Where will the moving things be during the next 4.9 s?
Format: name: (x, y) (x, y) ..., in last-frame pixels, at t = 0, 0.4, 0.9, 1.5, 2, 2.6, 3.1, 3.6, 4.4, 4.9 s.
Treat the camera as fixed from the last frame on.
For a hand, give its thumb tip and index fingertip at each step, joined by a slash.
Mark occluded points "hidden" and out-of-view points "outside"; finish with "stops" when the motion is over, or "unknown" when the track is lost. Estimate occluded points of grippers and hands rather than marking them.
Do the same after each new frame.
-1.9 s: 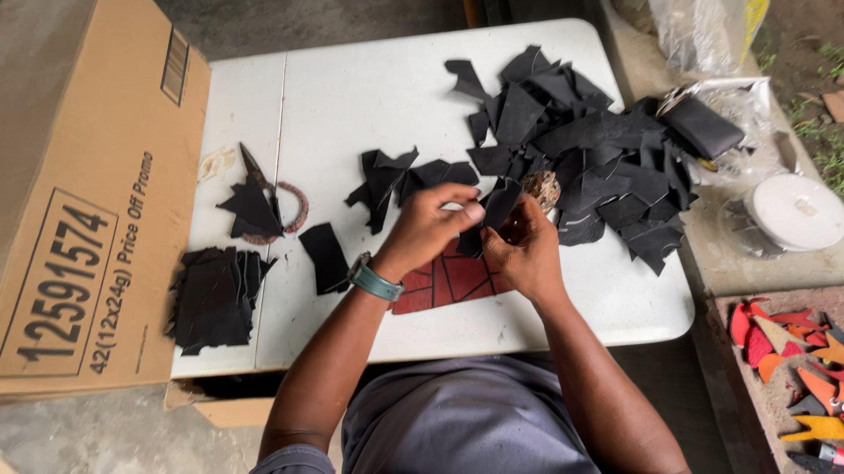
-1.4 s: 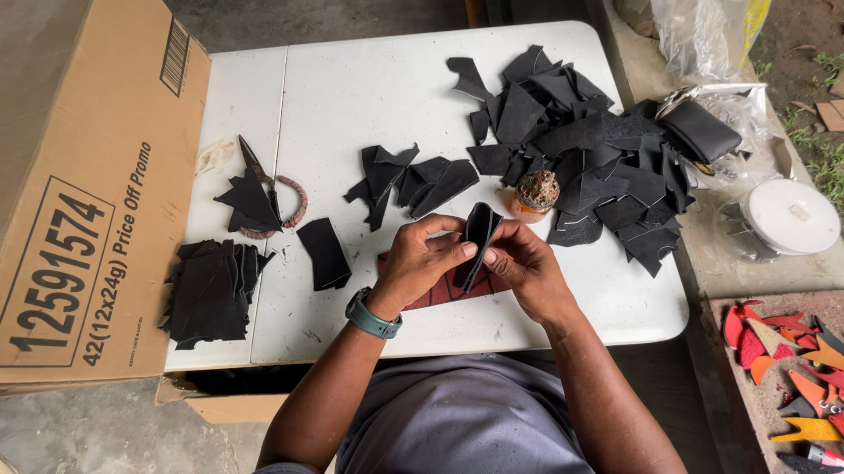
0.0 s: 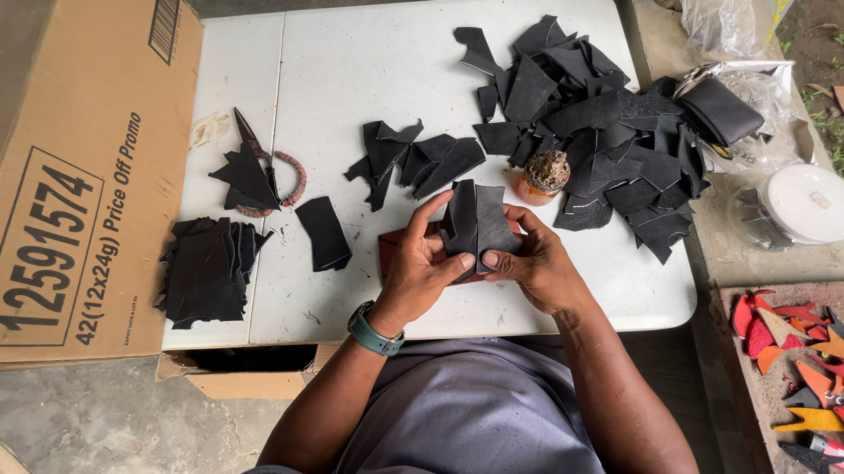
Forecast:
black leather patchwork panel: (477, 226) (481, 227) (484, 223) (485, 227) (490, 229) (491, 235) (491, 233) (489, 235) (498, 239) (485, 263)
left hand: (470, 255)/(448, 190) (466, 255)/(455, 191) (466, 263)/(452, 191) (471, 261)/(458, 209) (475, 247)/(470, 208) (481, 255)/(470, 215) (476, 261)/(461, 221) (483, 266)/(469, 226) (482, 253)/(478, 224) (486, 252)/(494, 226)
right hand: (487, 253)/(491, 210) (490, 257)/(493, 217) (488, 262)/(496, 217) (487, 261)/(493, 228) (504, 249)/(503, 232) (508, 253)/(509, 238) (496, 263)/(501, 238) (490, 269)/(497, 244) (500, 255)/(503, 231) (490, 272)/(494, 239)

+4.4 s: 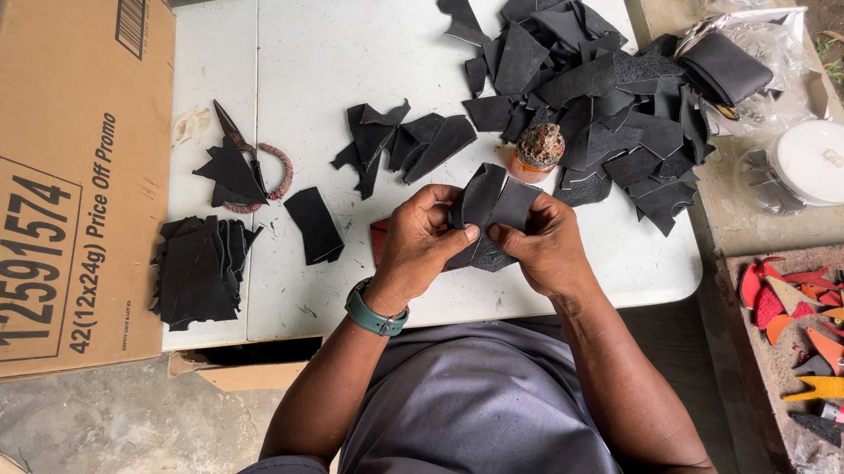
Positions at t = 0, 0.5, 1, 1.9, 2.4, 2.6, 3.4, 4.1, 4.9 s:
black leather patchwork panel: (491, 213) (478, 240) (478, 246) (480, 251) (481, 255) (481, 257) (472, 278) (450, 244) (452, 237)
left hand: (474, 230)/(469, 199) (477, 229)/(485, 201) (469, 230)/(475, 213) (477, 224)/(480, 223) (476, 227)/(477, 231) (477, 228)/(473, 237) (459, 251)/(459, 242) (433, 214)/(436, 203) (439, 259)/(432, 205)
right hand: (493, 231)/(495, 205) (482, 249)/(486, 214) (495, 231)/(497, 229) (499, 230)/(498, 224) (498, 232)/(499, 229) (498, 234)/(499, 231) (477, 248)/(485, 241) (475, 274)/(475, 243) (481, 257)/(470, 214)

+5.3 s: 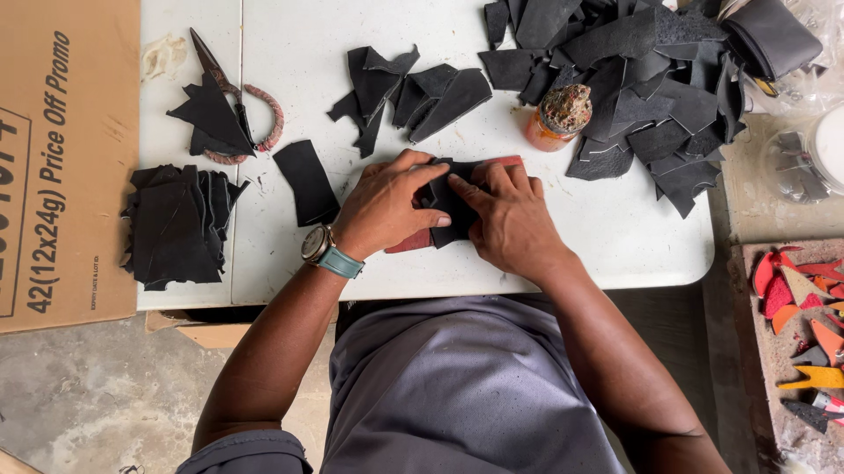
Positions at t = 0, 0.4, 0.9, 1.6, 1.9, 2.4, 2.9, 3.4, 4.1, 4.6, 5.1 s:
black leather patchwork panel: (451, 200) (452, 198) (453, 202) (448, 198) (454, 202) (455, 204) (472, 181) (168, 193) (174, 232) stops
left hand: (448, 226)/(446, 170) (446, 228)/(440, 167) (447, 233)/(441, 171) (448, 240)/(438, 165) (447, 244)/(441, 168) (448, 245)/(440, 171) (452, 182)/(445, 131) (161, 173)/(149, 148) (109, 231)/(83, 188) (403, 166)/(393, 148) (462, 100)/(456, 82)
right hand: (477, 226)/(458, 177) (460, 242)/(451, 192) (458, 236)/(453, 187) (453, 242)/(452, 194) (456, 255)/(462, 215) (450, 265)/(454, 234) (495, 241)/(502, 242) (495, 228)/(502, 232) (487, 219)/(483, 189) (473, 226)/(472, 197) (472, 232)/(472, 204)

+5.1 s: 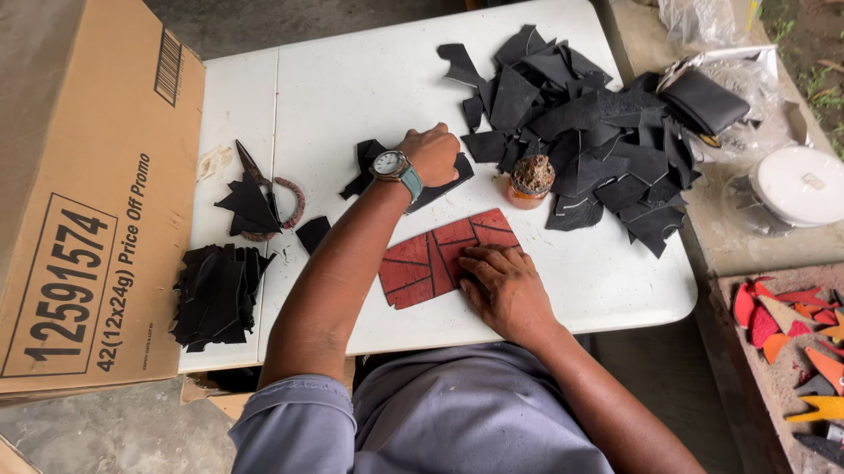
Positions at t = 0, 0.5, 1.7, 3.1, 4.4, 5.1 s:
red template with black lines: (450, 258) (440, 262) (440, 262) (442, 295) (442, 247) (442, 247)
long tapered black leather piece: (446, 179) (435, 200) (460, 211) (441, 255) (428, 258) (410, 236)
pointed angular black leather piece: hidden hidden (373, 154) (432, 264) (522, 281) (470, 246)
small bunch of black leather scraps: (369, 162) (369, 162) (401, 176) (391, 158) (388, 175) (388, 175)
left hand: (452, 176)/(446, 163) (442, 165)/(446, 142) (399, 180)/(417, 160) (402, 184)/(404, 172) (419, 254)/(424, 257) (412, 243)/(405, 219)
right hand: (465, 282)/(463, 258) (446, 214)/(463, 169) (480, 216)/(494, 157) (460, 267)/(458, 254) (527, 259)/(521, 250) (472, 239)/(478, 231)

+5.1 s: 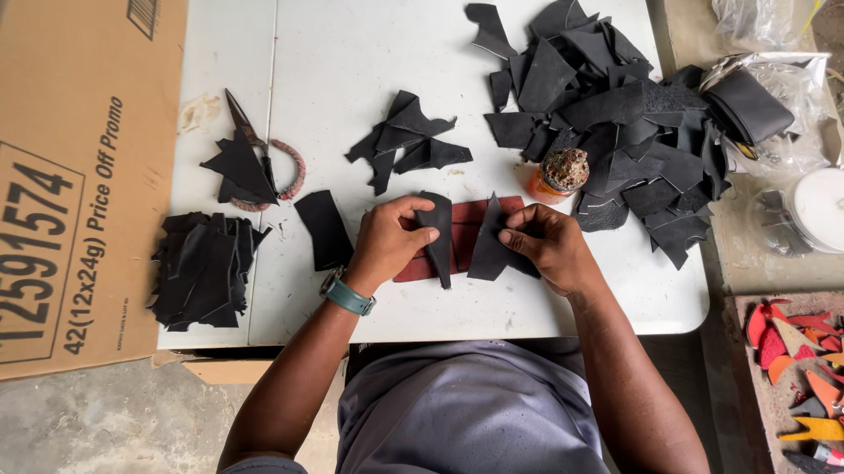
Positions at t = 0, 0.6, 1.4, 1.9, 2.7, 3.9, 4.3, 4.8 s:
pointed angular black leather piece: (497, 245) (491, 237) (476, 232) stops
left hand: (434, 235)/(428, 205) (440, 265)/(427, 213) (441, 270)/(440, 225) stops
right hand: (501, 238)/(508, 229) (502, 240)/(501, 221) (487, 262)/(484, 234) (487, 258)/(484, 234) (485, 262)/(482, 237) (492, 275)/(492, 203) (492, 278)/(488, 218) (476, 279)/(465, 261)

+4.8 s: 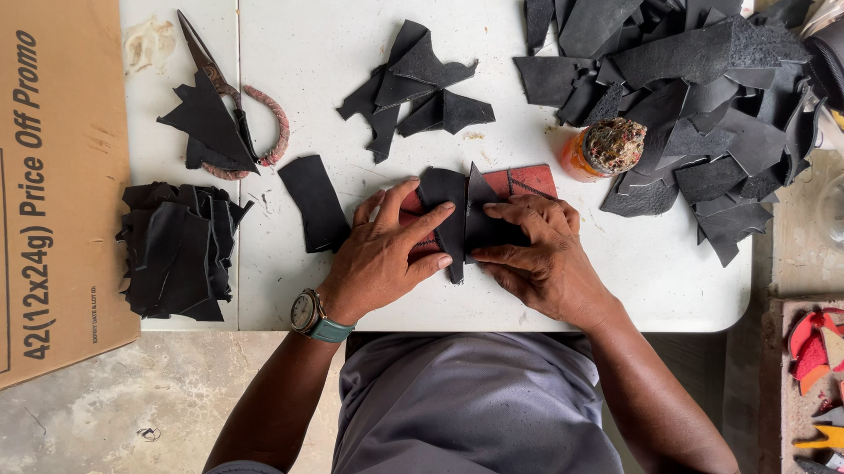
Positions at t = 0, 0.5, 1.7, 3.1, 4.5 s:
long tapered black leather piece: (447, 215) (447, 216) (472, 226) (498, 224) (500, 267)
pointed angular black leather piece: (489, 219) (489, 220) (519, 238) (560, 245) (542, 278)
left hand: (449, 265)/(448, 211) (450, 263)/(449, 207) (478, 254)/(481, 222) (503, 287)/(492, 232) (509, 293)/(506, 266)
right hand: (486, 280)/(476, 260) (485, 276)/(475, 260) (520, 220)/(540, 193) (509, 287)/(552, 233) (509, 298)/(526, 239)

